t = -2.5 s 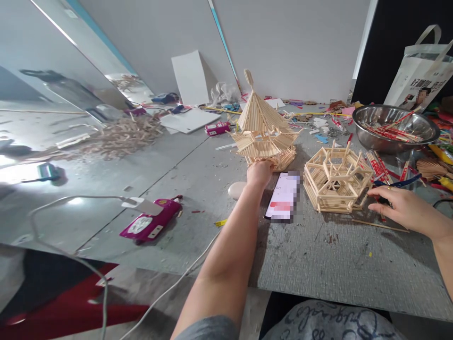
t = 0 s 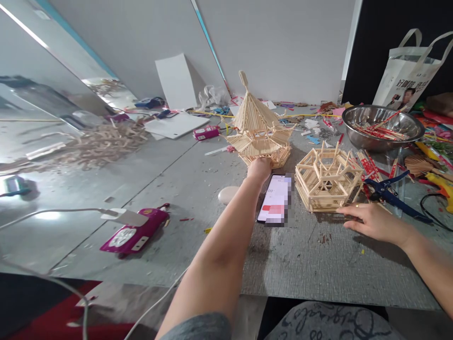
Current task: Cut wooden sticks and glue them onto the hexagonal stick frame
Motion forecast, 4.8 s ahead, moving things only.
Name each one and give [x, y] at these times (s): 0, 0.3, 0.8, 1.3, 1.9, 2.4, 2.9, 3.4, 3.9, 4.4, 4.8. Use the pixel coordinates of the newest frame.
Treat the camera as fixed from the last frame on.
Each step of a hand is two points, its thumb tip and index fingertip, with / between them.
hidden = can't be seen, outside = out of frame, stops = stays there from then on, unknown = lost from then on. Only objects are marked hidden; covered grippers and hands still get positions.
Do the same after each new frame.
yellow hot glue gun: [442, 184] [442, 184] [442, 184] [442, 184] [442, 184] [442, 184] [442, 184] [442, 184] [448, 186] outside outside
left hand: [270, 164]/[270, 166] [271, 166]/[273, 167] [273, 172]/[276, 171] [268, 168]/[269, 169] [268, 170]/[275, 167] [267, 166]/[273, 156] [269, 167]/[272, 167] [296, 174]/[295, 169] [314, 191]/[317, 182] [319, 190]/[316, 183] [346, 222]/[351, 218]
right hand: [347, 221]/[338, 211] [343, 215]/[335, 204] [346, 218]/[336, 204] [345, 214]/[337, 198] [346, 214]/[338, 196] [345, 215]/[337, 197] [343, 212]/[336, 193] [371, 197]/[364, 192] [444, 194]/outside outside [441, 190]/[445, 186]

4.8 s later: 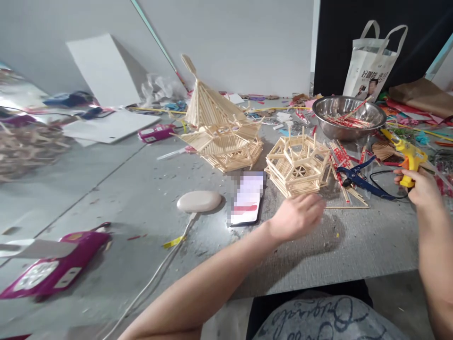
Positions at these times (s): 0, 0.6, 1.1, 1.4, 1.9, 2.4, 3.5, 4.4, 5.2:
wooden stick pagoda with pointed roof: [220, 130] [220, 130] [220, 130] [220, 130] [220, 130] [223, 130] [221, 129] [220, 129] [225, 121]
hexagonal stick frame: [298, 166] [298, 166] [298, 166] [298, 166] [298, 166] [298, 166] [298, 166] [311, 149] [313, 149]
yellow hot glue gun: [411, 156] [402, 163] [387, 171] [379, 172] [391, 155] hidden [403, 164] stops
long thin wooden stick: [346, 207] [348, 207] [342, 222] [336, 222] stops
left hand: [319, 212]/[324, 207] [333, 217]/[331, 216] [321, 223]/[322, 222] [303, 201]/[299, 202] [241, 166]/[240, 172] [232, 169]/[241, 161] [237, 166]/[238, 166] [299, 167]/[289, 164] unknown
right hand: [402, 171]/[405, 167] [391, 173]/[388, 167] [379, 180]/[378, 178] [376, 181]/[378, 181] [398, 171]/[403, 166] unknown

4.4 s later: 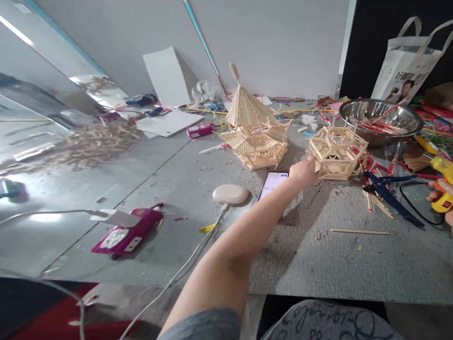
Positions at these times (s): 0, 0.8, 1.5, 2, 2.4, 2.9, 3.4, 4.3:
wooden stick pagoda with pointed roof: [253, 129] [259, 123] [266, 115] [269, 134] [257, 116] [264, 119] [274, 129] [273, 130]
yellow hot glue gun: [444, 176] [445, 174] [443, 174] [441, 176] [434, 178] [334, 181] [308, 171] [303, 174]
right hand: [436, 184]/[441, 181] [439, 183]/[444, 180] [437, 184]/[441, 181] [430, 189]/[431, 182] [419, 190]/[419, 187] [327, 191]/[327, 184] [306, 179]/[309, 175] [304, 180]/[309, 177]

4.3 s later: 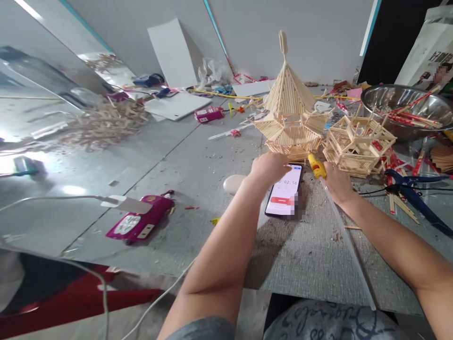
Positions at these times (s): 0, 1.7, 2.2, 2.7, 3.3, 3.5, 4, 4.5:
yellow hot glue gun: [317, 167] [324, 167] [305, 162] [303, 160] [303, 159] [303, 159] [303, 160] [324, 166]
right hand: [319, 174]/[324, 170] [322, 175]/[328, 170] [304, 171]/[306, 165] [300, 168]/[301, 162] [300, 168]/[302, 162] [300, 168]/[302, 160] [299, 168]/[301, 159] [323, 177]/[326, 171]

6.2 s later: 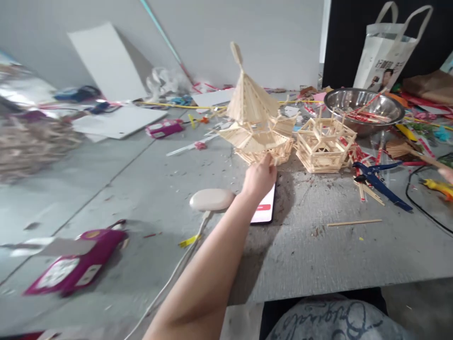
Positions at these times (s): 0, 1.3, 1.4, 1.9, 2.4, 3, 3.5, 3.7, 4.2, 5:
left hand: [272, 167]/[272, 160] [244, 167]/[246, 171] [249, 166]/[249, 174] [255, 167]/[255, 177] [255, 167]/[257, 173] [255, 167]/[257, 172] [257, 167]/[258, 173] [258, 167]/[259, 173] [259, 166]/[258, 171] [259, 168]/[255, 171]
right hand: [431, 169]/[442, 175] [283, 162]/[282, 169] [281, 162]/[280, 170] [278, 160]/[279, 169] [279, 156]/[279, 165] [280, 161]/[280, 164] [281, 159]/[280, 165] [281, 159]/[280, 164] [282, 163]/[281, 164] [282, 164]/[281, 165]

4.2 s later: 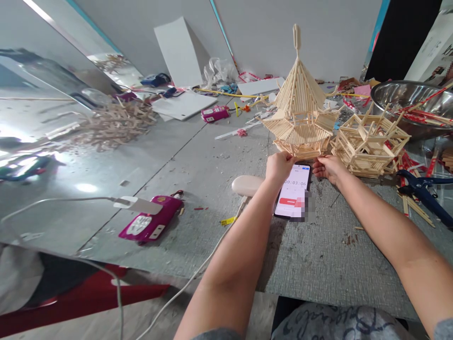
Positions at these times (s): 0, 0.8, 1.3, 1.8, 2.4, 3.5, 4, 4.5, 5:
wooden stick pagoda with pointed roof: [299, 111] [299, 111] [299, 111] [300, 117] [300, 116] [296, 104] [292, 99] [292, 102] [292, 105]
left hand: [295, 158]/[292, 163] [294, 160]/[290, 163] [277, 150]/[278, 151] [271, 146]/[272, 144] [290, 145]/[284, 147] [283, 121]/[283, 137] [271, 111]/[283, 121] [267, 106]/[284, 119] [263, 98]/[274, 109]
right hand: [317, 158]/[316, 160] [317, 160]/[316, 160] [329, 164]/[331, 167] [362, 177]/[361, 183] [364, 187]/[361, 192] [356, 195]/[355, 200] [357, 191]/[356, 196] [358, 189]/[357, 194] [372, 179]/[370, 176]

